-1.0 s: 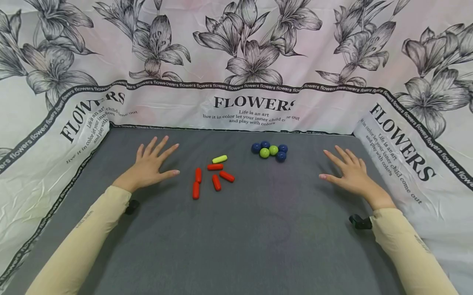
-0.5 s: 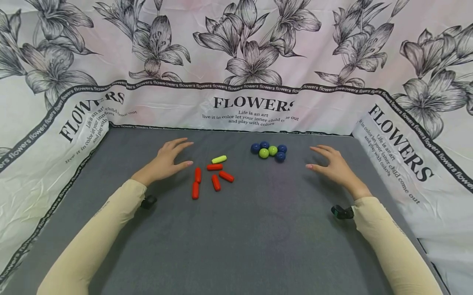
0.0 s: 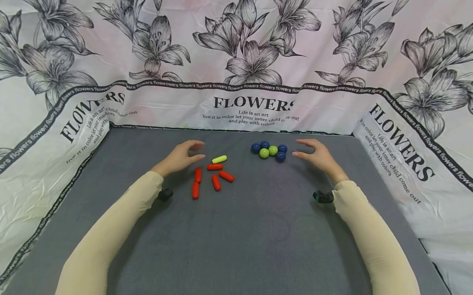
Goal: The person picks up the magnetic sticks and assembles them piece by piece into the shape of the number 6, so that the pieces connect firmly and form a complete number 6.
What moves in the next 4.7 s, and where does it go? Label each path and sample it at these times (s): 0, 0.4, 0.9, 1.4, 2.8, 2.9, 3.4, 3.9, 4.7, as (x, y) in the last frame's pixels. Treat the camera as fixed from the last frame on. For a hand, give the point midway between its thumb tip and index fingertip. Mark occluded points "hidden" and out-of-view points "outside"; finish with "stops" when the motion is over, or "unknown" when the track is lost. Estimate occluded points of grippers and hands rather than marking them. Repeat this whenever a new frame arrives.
lime green magnetic stick: (220, 159) (220, 159) (220, 160) (220, 159) (224, 155) (225, 155) (232, 156) (239, 161) (252, 176)
lime green magnetic ball: (273, 150) (273, 150) (273, 150) (273, 150) (273, 147) (274, 146) (274, 147) (275, 152) (278, 163)
left hand: (208, 150) (215, 151) (221, 156) (224, 158) (227, 157) (228, 156) (235, 158) (243, 162) (255, 177)
right hand: (298, 147) (284, 145) (277, 147) (276, 149) (277, 146) (277, 145) (277, 146) (278, 151) (280, 162)

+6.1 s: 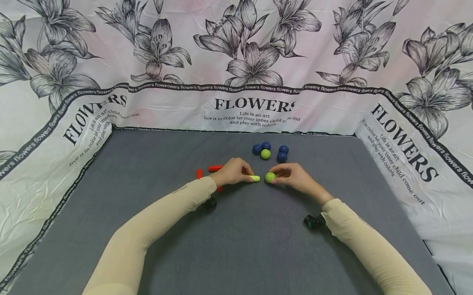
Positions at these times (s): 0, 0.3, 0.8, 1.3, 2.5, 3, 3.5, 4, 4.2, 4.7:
left hand: (257, 179) (258, 178) (262, 178) (263, 176) (270, 152) stops

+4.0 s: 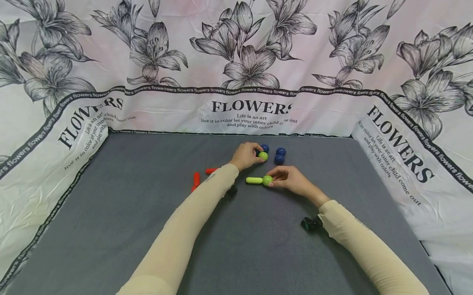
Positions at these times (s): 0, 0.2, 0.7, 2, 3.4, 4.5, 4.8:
lime green magnetic ball: (263, 157) (264, 156) (263, 155) (239, 176) stops
left hand: (267, 156) (267, 155) (268, 156) (244, 176) (223, 167) (200, 191) (199, 191)

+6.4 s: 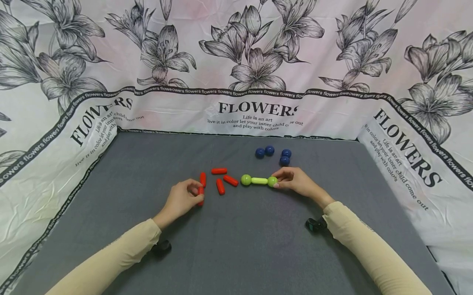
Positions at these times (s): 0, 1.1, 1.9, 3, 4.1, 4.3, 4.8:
red magnetic stick: (201, 196) (242, 198) (245, 193) stops
left hand: (207, 191) (247, 194) (249, 190) stops
right hand: (276, 182) (276, 182) (276, 181) (284, 169) (282, 159) stops

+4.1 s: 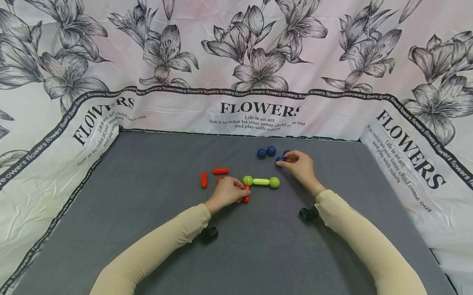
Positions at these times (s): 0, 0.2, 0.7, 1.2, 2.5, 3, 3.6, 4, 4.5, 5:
dark blue magnetic ball: (280, 161) (280, 162) (281, 162) (283, 161) (251, 203) (247, 209) stops
left hand: (251, 191) (251, 191) (251, 191) (251, 191) (253, 191) (253, 192) (253, 191) (253, 191) (251, 189) (222, 176)
right hand: (284, 160) (283, 160) (284, 160) (286, 158) (254, 201) (251, 207) stops

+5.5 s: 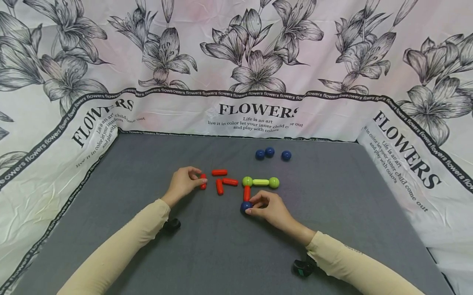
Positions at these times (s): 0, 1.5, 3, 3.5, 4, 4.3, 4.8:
red magnetic stick: (203, 181) (227, 209) (245, 223) stops
left hand: (208, 176) (232, 205) (249, 219) stops
right hand: (251, 207) (252, 205) (251, 205) (252, 205) (259, 193) (282, 160) (291, 151)

